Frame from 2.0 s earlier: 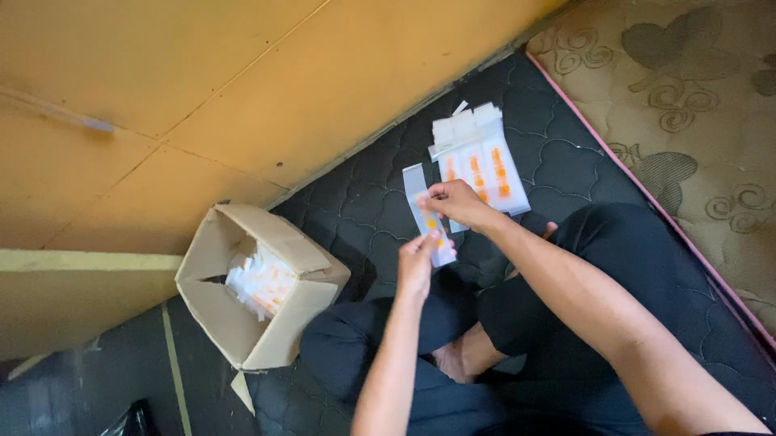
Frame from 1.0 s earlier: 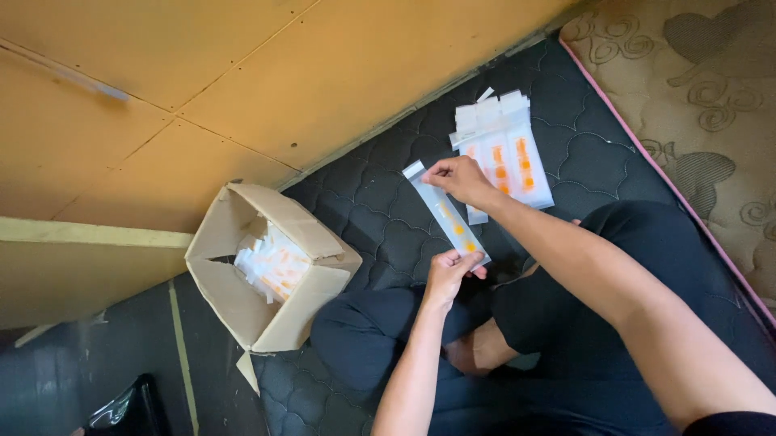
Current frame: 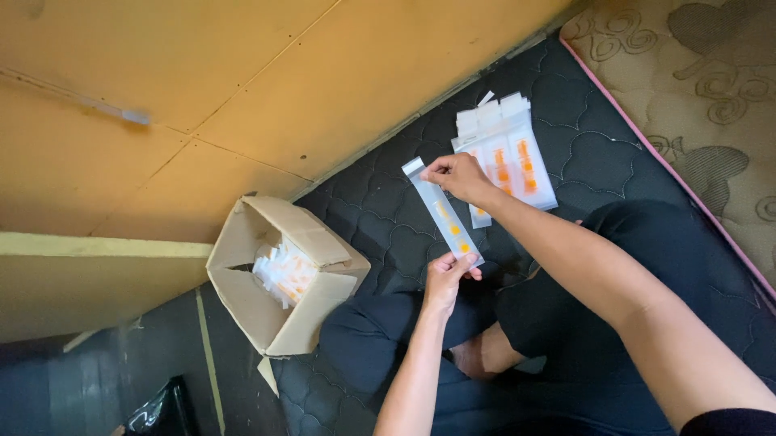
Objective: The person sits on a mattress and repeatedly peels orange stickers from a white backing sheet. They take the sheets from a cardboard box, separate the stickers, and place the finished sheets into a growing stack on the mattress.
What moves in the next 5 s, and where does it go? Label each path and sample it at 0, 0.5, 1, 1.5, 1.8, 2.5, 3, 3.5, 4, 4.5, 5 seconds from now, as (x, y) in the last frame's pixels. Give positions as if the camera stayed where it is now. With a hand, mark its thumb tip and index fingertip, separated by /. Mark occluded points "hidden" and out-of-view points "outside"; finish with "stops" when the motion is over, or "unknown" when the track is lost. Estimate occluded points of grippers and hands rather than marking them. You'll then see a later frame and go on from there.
translucent plastic sleeve with orange print: (443, 213) (438, 185) (425, 193) (422, 194) (421, 192) (421, 193) (460, 228) (457, 204) (425, 184) stops
left hand: (476, 256)/(477, 258) (412, 229)/(414, 227) (386, 213)/(386, 209) (383, 211)/(383, 207) (382, 210)/(382, 207) (381, 209)/(381, 205) (406, 207)/(409, 204) (437, 175)/(440, 177) (412, 151)/(412, 151) stops
right hand: (427, 177)/(425, 175) (471, 152)/(472, 152) (469, 176)/(472, 181) (471, 176)/(474, 182) (472, 180)/(475, 182) (472, 180)/(473, 178) (441, 216)/(439, 203) (453, 194)/(457, 202) (442, 228)/(443, 229) stops

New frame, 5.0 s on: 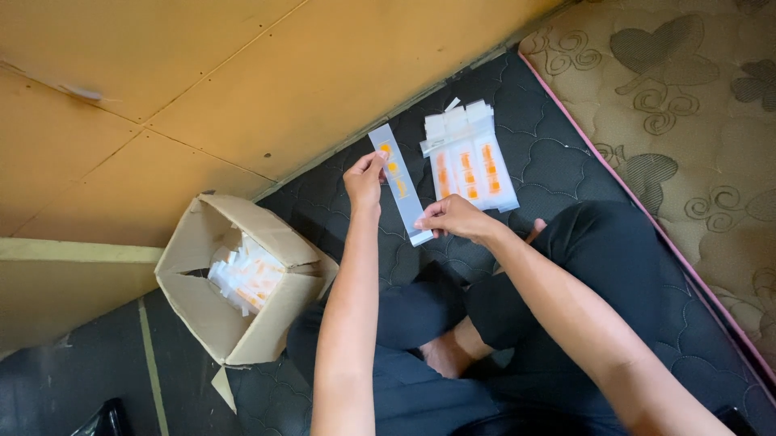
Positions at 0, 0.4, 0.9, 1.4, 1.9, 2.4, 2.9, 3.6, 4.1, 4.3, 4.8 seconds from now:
translucent plastic sleeve with orange print: (400, 185) (401, 186) (416, 189) (416, 187) (392, 197) (391, 199) (389, 201) (389, 201) (391, 201) (418, 217) (480, 177)
left hand: (386, 154)/(385, 153) (386, 155)/(385, 153) (410, 174)/(412, 172) (414, 213)/(413, 214) (361, 209)/(361, 210) (357, 208)/(356, 209) (355, 208)/(354, 209) (356, 207)/(355, 208) (354, 203)/(354, 205) (380, 200)/(379, 203) (416, 159)/(415, 158)
right hand: (419, 225)/(422, 230) (418, 226)/(421, 231) (423, 176)/(422, 175) (436, 143)/(435, 140) (452, 177)/(449, 172) (448, 183)/(442, 174) (450, 183)/(442, 178) (451, 183)/(444, 178) (450, 188)/(444, 184) (435, 209)/(431, 205) (468, 170)/(465, 161)

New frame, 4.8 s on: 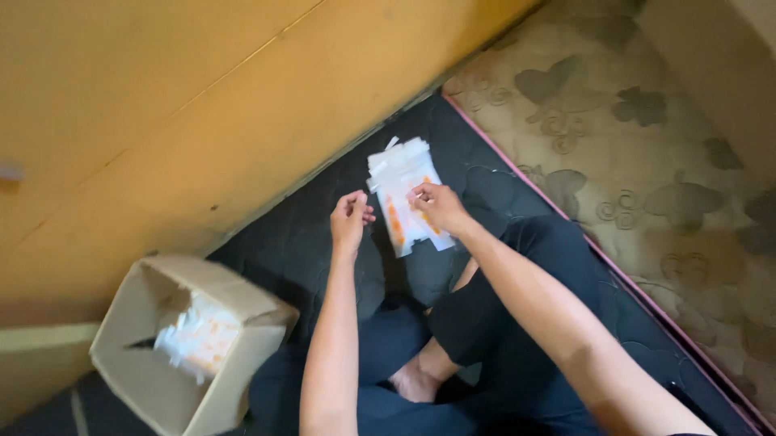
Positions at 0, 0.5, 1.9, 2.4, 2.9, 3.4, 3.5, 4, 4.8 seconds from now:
translucent plastic sleeve with orange print: (424, 206) (436, 187) (426, 189) (425, 189) (427, 182) (430, 194) stops
left hand: (364, 196)/(363, 194) (399, 179)/(400, 164) (398, 174)/(399, 160) (403, 179)/(403, 163) (392, 183)/(387, 165) (224, 257)/(226, 260) (191, 288)/(194, 294) (229, 343)/(218, 318) (235, 337)/(237, 329)
right hand: (413, 201)/(409, 193) (441, 180)/(441, 175) (430, 180)/(433, 180) (430, 182)/(434, 185) (431, 166)/(437, 170) (270, 268)/(273, 257) (217, 317)/(217, 306) (225, 334)/(217, 323) (250, 326)/(252, 321)

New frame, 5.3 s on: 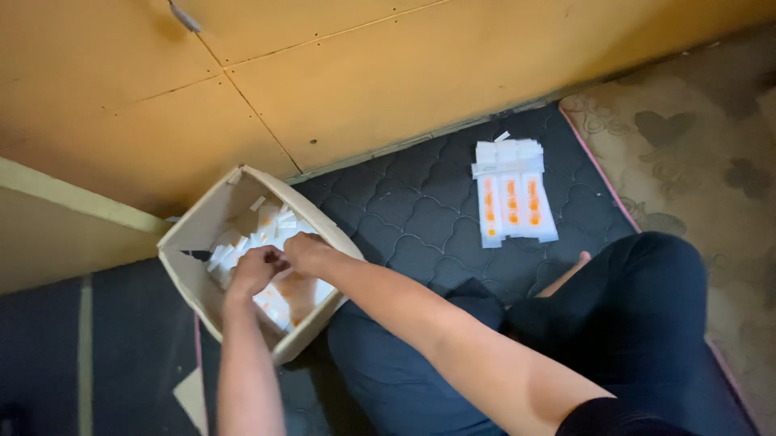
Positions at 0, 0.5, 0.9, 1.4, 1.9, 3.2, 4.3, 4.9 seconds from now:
translucent plastic sleeve with orange print: (278, 269) (296, 247) (382, 221) (480, 201) (485, 197) (480, 201) stops
left hand: (287, 261)/(285, 259) (277, 262)/(272, 268) (352, 232)/(354, 235) (438, 214)/(437, 208) (438, 213)/(437, 207) (433, 212)/(431, 206) (430, 216)/(430, 208) (428, 216)/(428, 210)
right hand: (299, 256)/(300, 258) (323, 232)/(321, 236) (420, 205)/(414, 204) (525, 187)/(520, 182) (536, 186)/(533, 184) (535, 176)/(523, 181) (532, 190)/(532, 182) (530, 190)/(529, 184)

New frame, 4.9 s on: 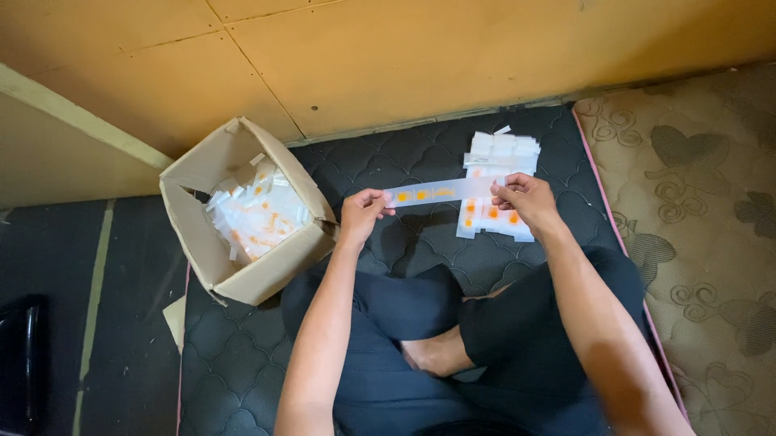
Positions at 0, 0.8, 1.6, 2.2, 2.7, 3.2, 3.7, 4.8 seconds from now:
translucent plastic sleeve with orange print: (438, 191) (442, 192) (458, 199) (447, 207) (441, 203) (428, 212) stops
left hand: (387, 200)/(390, 194) (389, 202)/(393, 196) (419, 229)/(422, 221) (441, 178)/(444, 177) (430, 173)/(433, 172) (426, 176)/(428, 176) stops
right hand: (496, 192)/(498, 186) (497, 192)/(498, 186) (492, 174)/(490, 171) (445, 190)/(448, 190) (447, 234)/(446, 237) (430, 263)/(431, 264) stops

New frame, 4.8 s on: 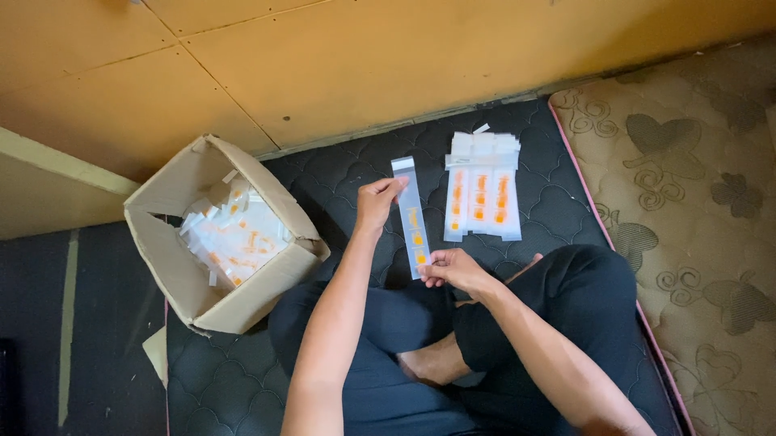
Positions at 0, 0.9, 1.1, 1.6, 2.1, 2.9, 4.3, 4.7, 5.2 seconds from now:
translucent plastic sleeve with orange print: (412, 218) (413, 190) (417, 192) (425, 196) stops
left hand: (406, 183)/(408, 185) (372, 198)/(371, 195) (373, 203)/(373, 202) (376, 204)/(385, 204) (373, 204)/(381, 205) (374, 205)/(383, 206) (379, 210)/(376, 204) stops
right hand: (418, 270)/(422, 272) (474, 191)/(472, 186) (478, 187)/(474, 180) (488, 189)/(485, 183) (488, 192)/(483, 183) (490, 192)/(484, 185) (486, 198)/(486, 185) (484, 196)/(482, 189) (484, 196)/(482, 189)

